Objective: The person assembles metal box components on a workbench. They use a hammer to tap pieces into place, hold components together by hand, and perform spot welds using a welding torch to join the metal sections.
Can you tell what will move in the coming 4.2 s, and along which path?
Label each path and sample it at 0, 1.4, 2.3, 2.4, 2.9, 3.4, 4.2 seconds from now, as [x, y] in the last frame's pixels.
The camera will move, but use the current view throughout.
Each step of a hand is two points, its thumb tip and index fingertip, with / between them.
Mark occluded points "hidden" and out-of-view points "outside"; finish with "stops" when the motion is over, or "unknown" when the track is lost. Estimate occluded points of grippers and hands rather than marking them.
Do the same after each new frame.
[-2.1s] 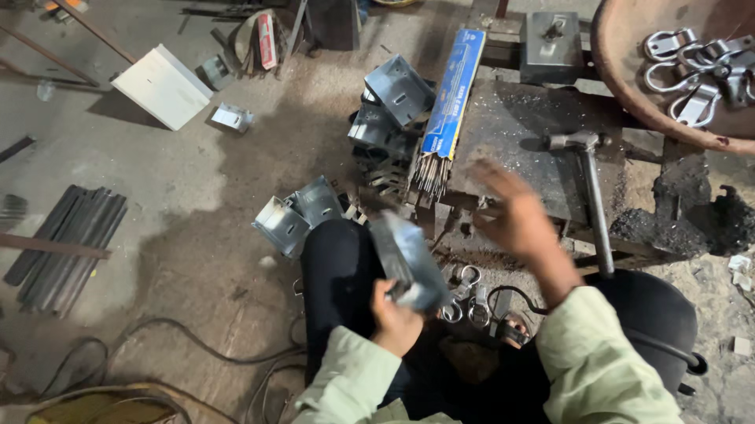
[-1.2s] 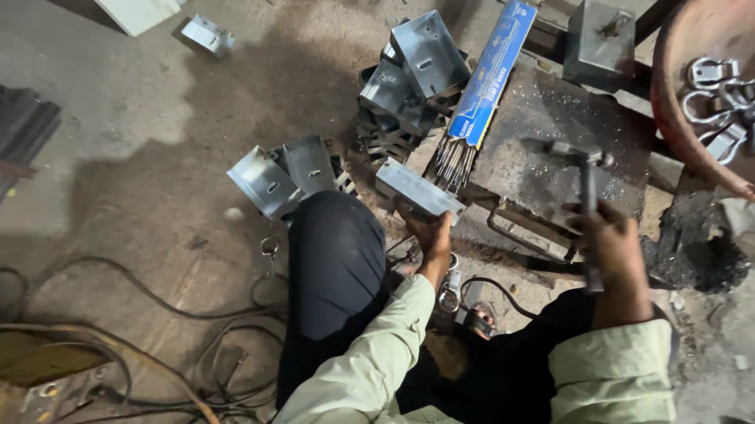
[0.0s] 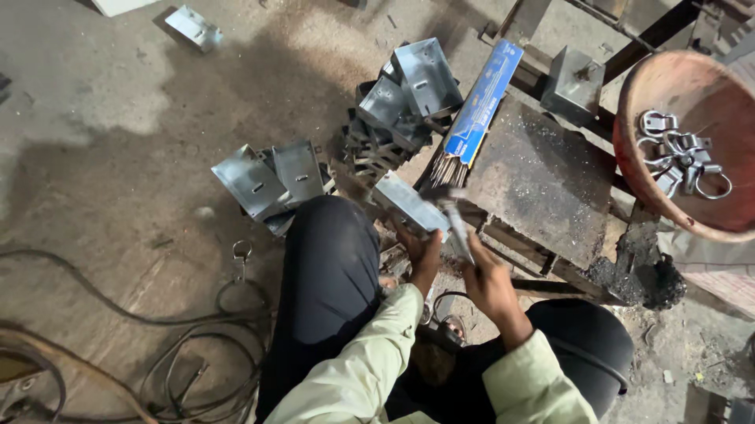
open sheet-metal box: [412, 205] [410, 208] [400, 190] [399, 192] [403, 197] [431, 256] [480, 245]
ball-peen hammer: [455, 224] [450, 218] [463, 211] [475, 210] [453, 209] [571, 226] [625, 247]
left hand: [440, 233]/[392, 210] [436, 236]/[390, 215] [423, 217]/[377, 200] [425, 217]/[378, 202] [425, 226]/[385, 204] [381, 283]/[422, 270] [420, 265]/[454, 263]
right hand: [466, 258]/[474, 223] [459, 261]/[465, 226] [470, 254]/[479, 220] [472, 257]/[487, 224] [461, 253]/[470, 217] [562, 241]/[565, 230] [604, 283]/[606, 274]

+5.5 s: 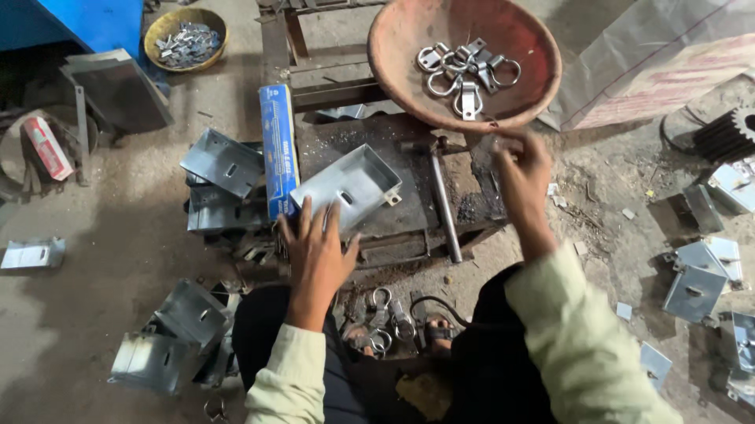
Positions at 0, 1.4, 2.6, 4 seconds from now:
open sheet-metal box: [347, 193] [395, 276] [376, 248] [352, 175]
ball-peen hammer: [441, 192] [441, 192] [441, 201] [411, 217]
metal ring latch: [468, 100] [403, 269] [379, 265] [376, 210]
left hand: [355, 234]/[334, 202] [408, 289]/[368, 233] [401, 293]/[390, 281] [345, 152]/[333, 169]
right hand: [497, 147]/[501, 135] [443, 269]/[435, 257] [446, 234]/[457, 218] [418, 252]/[426, 212]

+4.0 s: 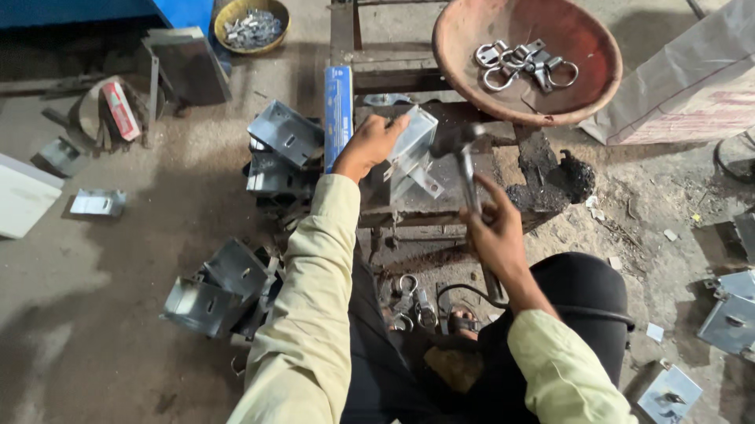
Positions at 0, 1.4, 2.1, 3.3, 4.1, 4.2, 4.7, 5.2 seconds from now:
open sheet-metal box: [408, 144] [424, 162] [423, 140] [318, 184] [392, 177] [405, 165] [438, 197] [439, 205]
ball-peen hammer: [468, 183] [488, 169] [488, 165] [488, 154] stops
metal ring latch: [425, 181] [416, 154] hidden [345, 26] [326, 8] stops
metal ring latch: [500, 77] [500, 77] [500, 77] [500, 77] [513, 79] [524, 78] [524, 116] [451, 183]
left hand: [406, 119]/[389, 136] [412, 176]/[398, 157] [459, 164]/[412, 123] [316, 193]/[299, 185] [355, 192]/[386, 176] [357, 194]/[384, 179] [418, 212]/[407, 187] [417, 209]/[402, 203]
right hand: [468, 219]/[479, 182] [480, 219]/[483, 198] [466, 225]/[487, 188] [404, 55]/[419, 16] [514, 116]/[499, 107] [505, 98]/[508, 95] [549, 109]/[547, 103] [453, 168]/[455, 162]

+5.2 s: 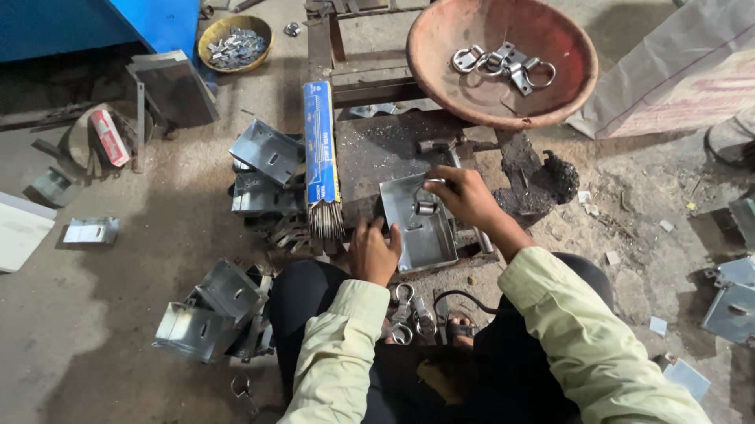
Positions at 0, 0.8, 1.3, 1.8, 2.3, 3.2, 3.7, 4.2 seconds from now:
open sheet-metal box: [418, 221] [413, 223] [392, 168] [384, 170] [381, 173] [388, 172] stops
ball-peen hammer: [454, 160] [454, 160] [462, 188] [479, 213] [463, 189] [430, 169] stops
metal ring latch: [426, 201] [417, 232] [412, 189] [397, 178] [381, 167] [387, 165] [395, 169] [393, 171]
red and black welding electrode holder: hidden hidden hidden hidden hidden hidden [664, 212] [464, 215]
left hand: [395, 227]/[382, 222] [441, 280]/[418, 234] [387, 149]/[375, 156] [352, 136]/[357, 148] [368, 198]/[361, 211] [383, 165]/[384, 157] [389, 165]/[387, 156] [383, 168]/[387, 162]
right hand: [427, 186]/[429, 179] [456, 260]/[436, 253] [463, 231]/[469, 219] [464, 237]/[464, 235] [465, 220]/[472, 188] [631, 333]/[601, 333] [688, 235]/[656, 213] [455, 239]/[472, 213]

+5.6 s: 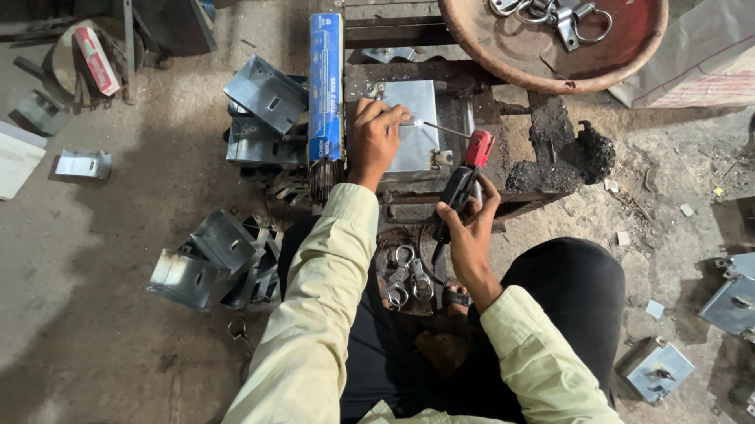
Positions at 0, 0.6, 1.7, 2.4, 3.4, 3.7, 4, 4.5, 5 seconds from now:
right hand: [441, 207]/[478, 176] [431, 206]/[470, 174] [434, 207]/[472, 174] [425, 205]/[467, 172] stops

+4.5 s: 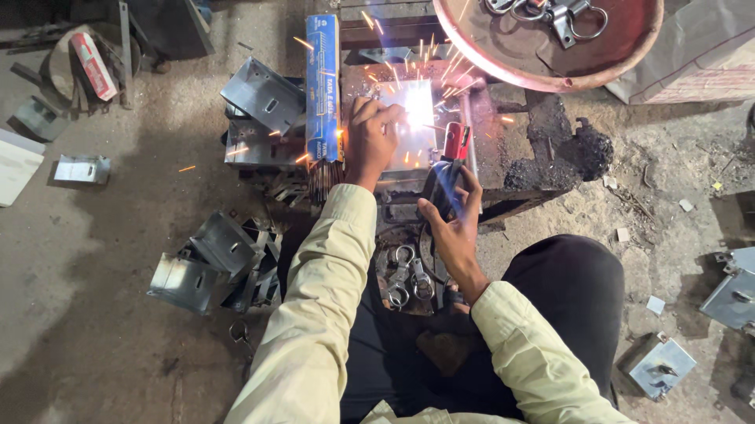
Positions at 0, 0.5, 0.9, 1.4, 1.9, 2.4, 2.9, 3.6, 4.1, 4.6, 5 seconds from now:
open sheet-metal box: [405, 127] [406, 128] [404, 126] [405, 124] [407, 124] [409, 126] [403, 126] [388, 103] [428, 154] [415, 154] [410, 155]
metal ring latch: [408, 122] [409, 122] [410, 122] [409, 120] [410, 120] [411, 120] [405, 122] [383, 85] [420, 176] [413, 179] [410, 183]
red and black welding electrode holder: [448, 170] [446, 173] [465, 172] [447, 169] [445, 171] [668, 213] [633, 308] [680, 345] stops
left hand: [390, 119]/[401, 113] [397, 116]/[403, 109] [393, 115]/[398, 103] [398, 114]/[401, 107] [394, 116]/[402, 107] [399, 115]/[404, 105] [426, 161]/[362, 132] [411, 132]/[331, 123] [373, 185]/[419, 166] [367, 200]/[410, 173] [358, 211]/[401, 171]
right hand: [421, 202]/[463, 168] [419, 204]/[461, 169] [426, 202]/[474, 170] [417, 205]/[459, 166] [414, 204]/[453, 166] [715, 216]/[672, 200] [647, 304]/[633, 315] [583, 287]/[585, 274] [435, 234]/[433, 208] [408, 238]/[409, 225] [400, 248]/[400, 206]

